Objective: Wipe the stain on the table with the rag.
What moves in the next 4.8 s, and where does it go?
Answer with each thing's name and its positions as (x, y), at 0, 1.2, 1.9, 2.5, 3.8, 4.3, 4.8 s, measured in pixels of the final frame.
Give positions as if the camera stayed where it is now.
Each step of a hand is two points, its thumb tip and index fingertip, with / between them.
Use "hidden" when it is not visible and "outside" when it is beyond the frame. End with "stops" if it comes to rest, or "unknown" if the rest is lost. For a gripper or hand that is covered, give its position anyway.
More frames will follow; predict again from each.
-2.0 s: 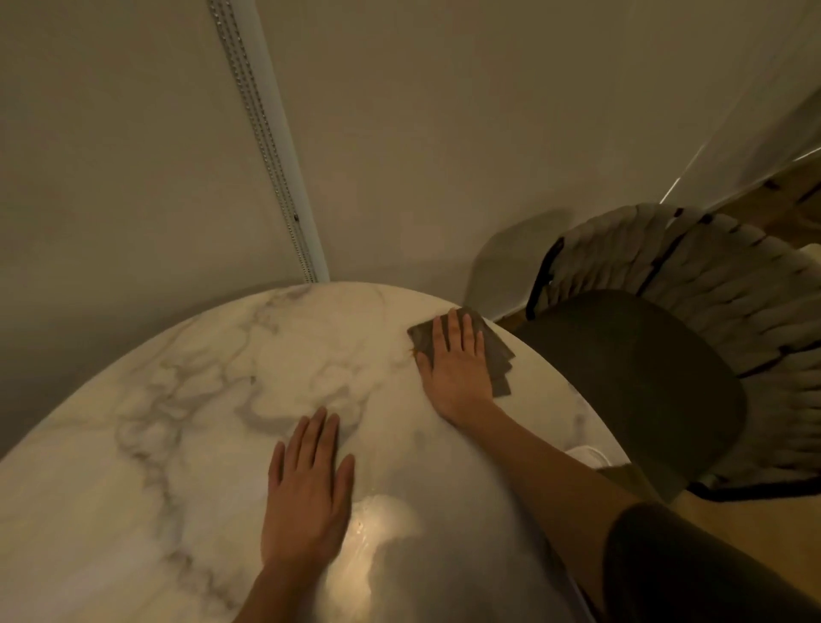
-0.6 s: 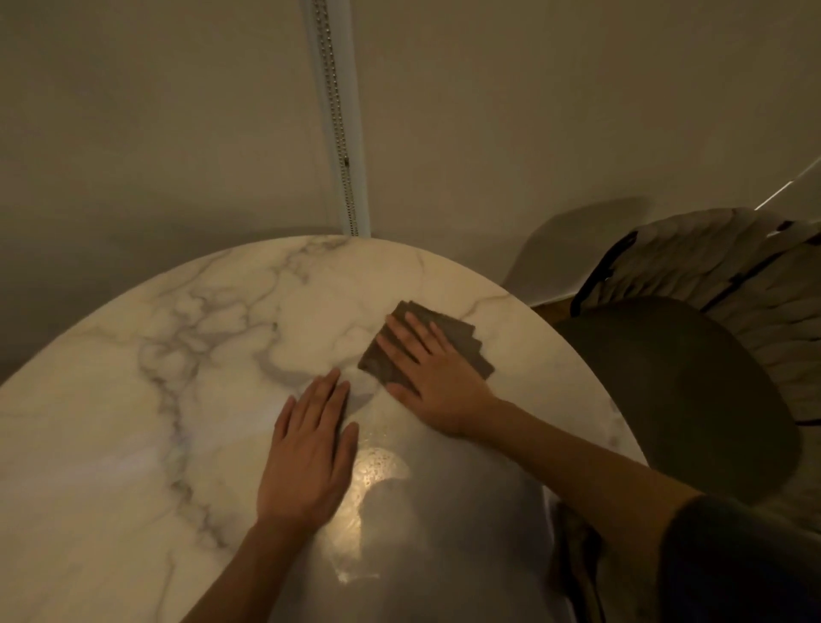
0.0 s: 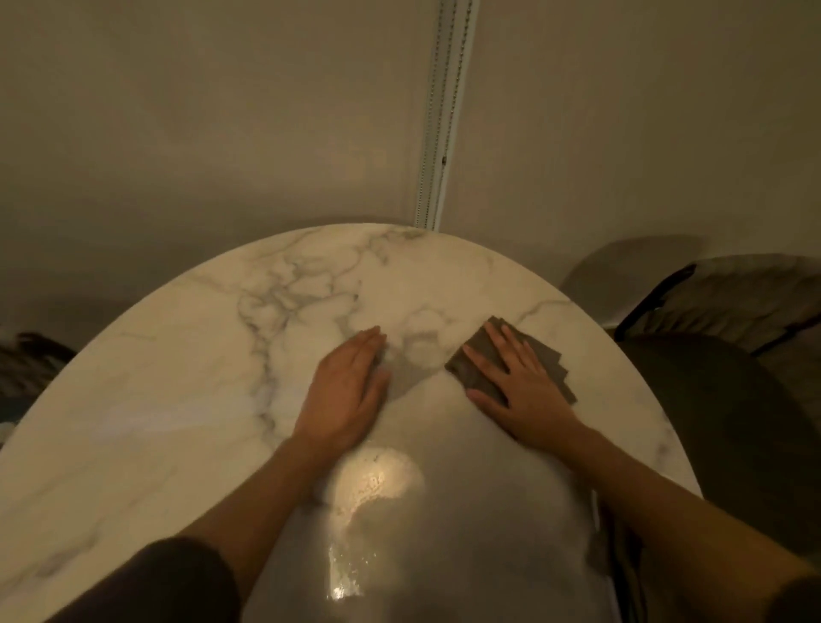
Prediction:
folded gray rag: (511, 364) (433, 272) (285, 258) (470, 265) (233, 280) (107, 384) outside
left hand: (385, 369)/(381, 340) (267, 331)/(262, 302) (264, 330)/(256, 301) (267, 331)/(259, 305) (1, 399)/(17, 379) outside outside
right hand: (472, 387)/(470, 341) (396, 263)/(421, 239) (252, 270)/(254, 241) (437, 263)/(449, 239) (191, 289)/(201, 254) (55, 420)/(53, 372) outside

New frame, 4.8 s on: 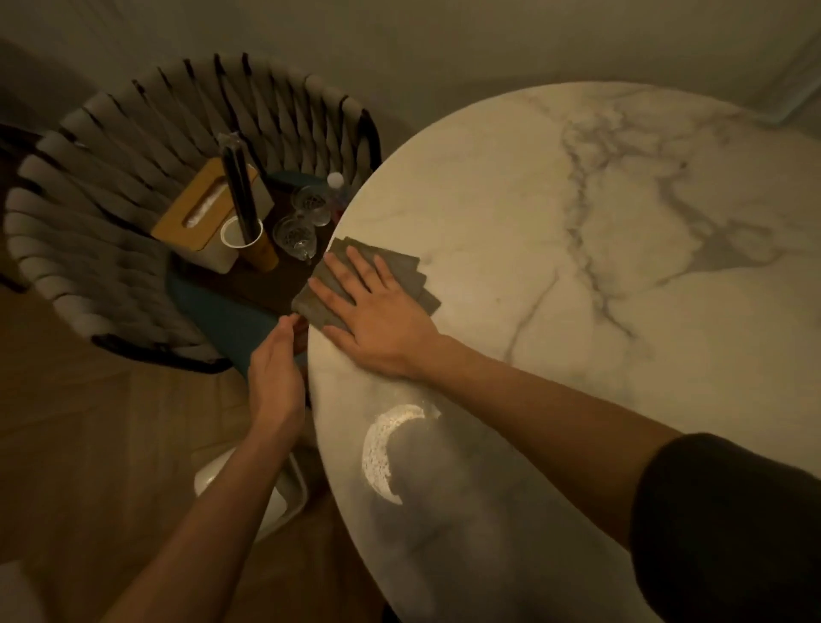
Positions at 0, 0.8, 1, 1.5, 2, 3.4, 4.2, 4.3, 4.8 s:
folded gray rag: (366, 289) (429, 313) (453, 214) (482, 123) (476, 227) (480, 571) (490, 494) (524, 539) outside
left hand: (279, 319)/(311, 311) (328, 243)/(334, 231) (361, 192)/(364, 185) (372, 183)/(373, 185) (374, 188)/(366, 177) (395, 349)/(378, 311) (394, 355)/(379, 316) stops
right hand: (326, 324)/(316, 277) (397, 349)/(375, 305) (421, 243)/(407, 206) (446, 135)/(447, 109) (436, 250)/(437, 212) (423, 611)/(419, 541) (430, 506)/(454, 443) (463, 549)/(490, 483) outside

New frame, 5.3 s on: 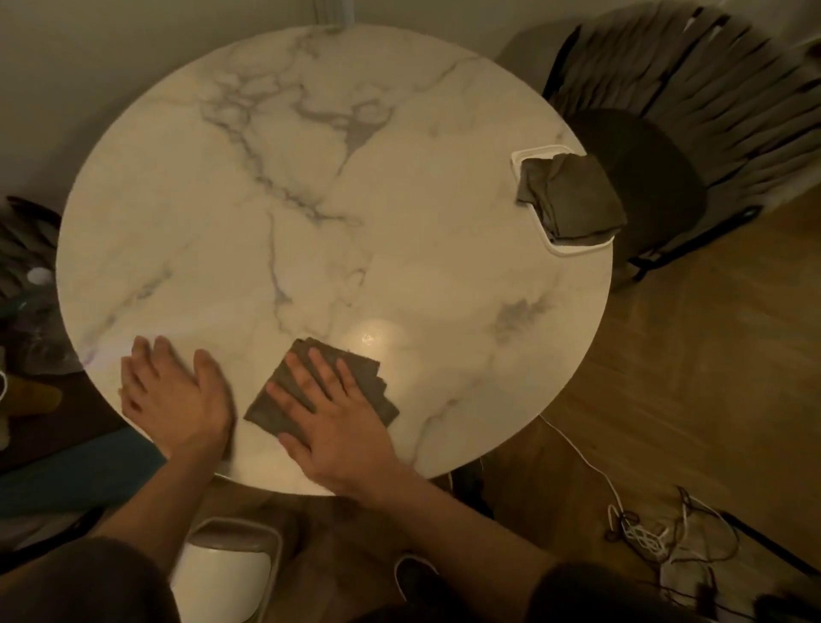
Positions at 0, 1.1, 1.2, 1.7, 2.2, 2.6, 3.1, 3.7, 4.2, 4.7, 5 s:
folded gray rag: (321, 392) (471, 338) (488, 320) (346, 311) (298, 169) (244, 104) (203, 113) (446, 107) (438, 274) (488, 300) (547, 237)
left hand: (193, 354)/(155, 342) (197, 355)/(157, 336) (200, 352)/(159, 333) (200, 352)/(162, 330) (235, 175)/(220, 161) (205, 101)/(189, 89) (201, 92)/(173, 78) (202, 99)/(187, 86) (399, 207)/(382, 210) (502, 258)/(512, 256) (558, 174)/(562, 174)
right hand: (284, 429)/(279, 378) (435, 363)/(430, 317) (447, 336)/(447, 293) (304, 338)/(290, 295) (254, 172)/(249, 144) (202, 96)/(203, 66) (182, 111)/(160, 85) (401, 78)/(414, 62) (405, 271)/(408, 223) (520, 269)/(515, 253) (604, 194)/(592, 180)

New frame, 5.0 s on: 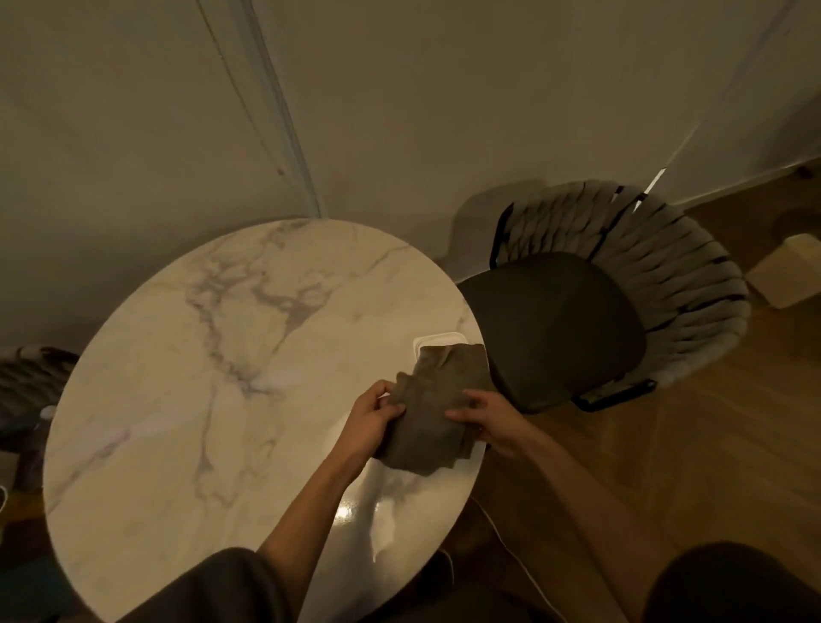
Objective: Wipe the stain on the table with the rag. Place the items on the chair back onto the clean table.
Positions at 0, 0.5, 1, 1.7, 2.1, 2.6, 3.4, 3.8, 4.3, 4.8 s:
folded gray rag: (428, 424) (448, 386) (459, 384) stops
water bottle with red label: (45, 424) (45, 424) (45, 424) (45, 424) (45, 424) (56, 414) outside (51, 357) (145, 337) (143, 342)
left hand: (400, 405)/(405, 403) (410, 419)/(414, 407) (281, 474)/(301, 468) outside outside (61, 418)/(57, 398) outside (50, 357)/(55, 330) (87, 380)/(98, 370) (8, 481)/(13, 477)
right hand: (444, 417)/(443, 398) (468, 407)/(461, 400) (331, 450)/(325, 459) (50, 529)/(40, 534) (43, 428)/(81, 361) (45, 433)/(85, 355) (28, 420)/(77, 351) (57, 387)/(83, 354) (132, 366)/(163, 337) (36, 441)/(62, 403)

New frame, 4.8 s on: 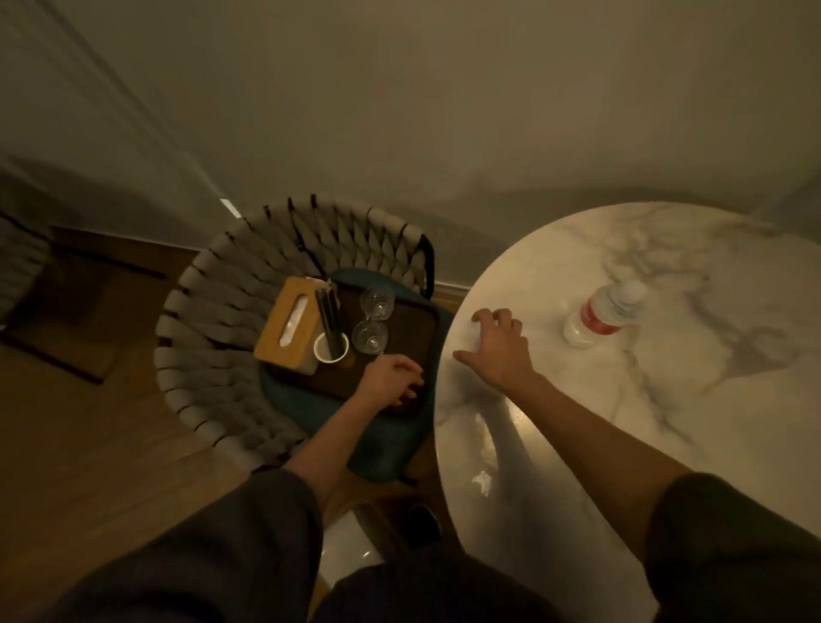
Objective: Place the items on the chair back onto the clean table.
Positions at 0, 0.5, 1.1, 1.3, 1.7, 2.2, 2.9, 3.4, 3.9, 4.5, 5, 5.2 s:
yellow paper cup of black straws: (333, 348) (333, 348) (323, 339) (336, 328) (509, 374) outside outside outside outside stops
left hand: (418, 374)/(422, 373) (345, 374)/(333, 353) (322, 353)/(322, 352) (324, 331)/(324, 328) (491, 396)/(500, 386) (742, 431)/(751, 400) (744, 449)/(734, 394) (737, 442)/(735, 392) (576, 418)/(593, 419) (315, 355)/(296, 345) (323, 336)/(281, 300) (313, 336)/(278, 297)
right hand: (454, 352)/(475, 322) (435, 357)/(481, 284) (434, 354)/(479, 279) (439, 344)/(479, 278) (496, 415)/(516, 339) (803, 472)/outside outside outside (603, 437)/(596, 433) (440, 331)/(463, 296) (445, 330)/(463, 299) (447, 328)/(462, 296)

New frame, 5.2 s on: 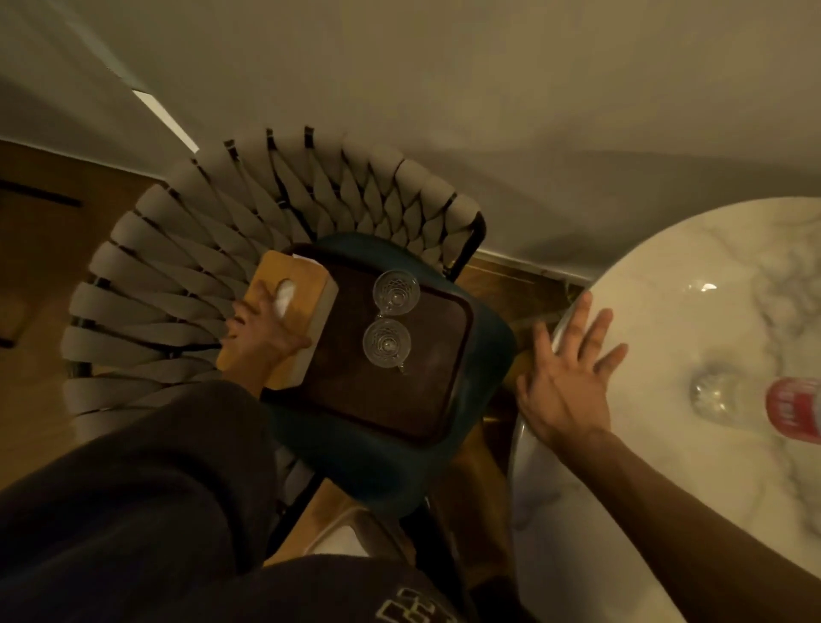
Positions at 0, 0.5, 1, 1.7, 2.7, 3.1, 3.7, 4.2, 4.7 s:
tissue box with wooden lid: (280, 316) (328, 363) (504, 493) outside outside stops
small clear glass cup: (386, 343) (386, 343) (386, 343) (386, 343) (386, 343) (386, 343) (386, 343) (391, 340) (416, 374)
left hand: (309, 341)/(256, 282) (349, 437)/(297, 319) outside/(570, 491) outside outside (573, 556)/(598, 557) (417, 394)/(395, 373) (414, 365)/(373, 320) (438, 401)/(401, 344)
right hand: (521, 369)/(543, 322) (504, 362)/(541, 331) (667, 611)/(649, 486) outside outside (661, 573)/(668, 617) (500, 391)/(565, 327) (506, 384)/(549, 325) (501, 392)/(550, 324)

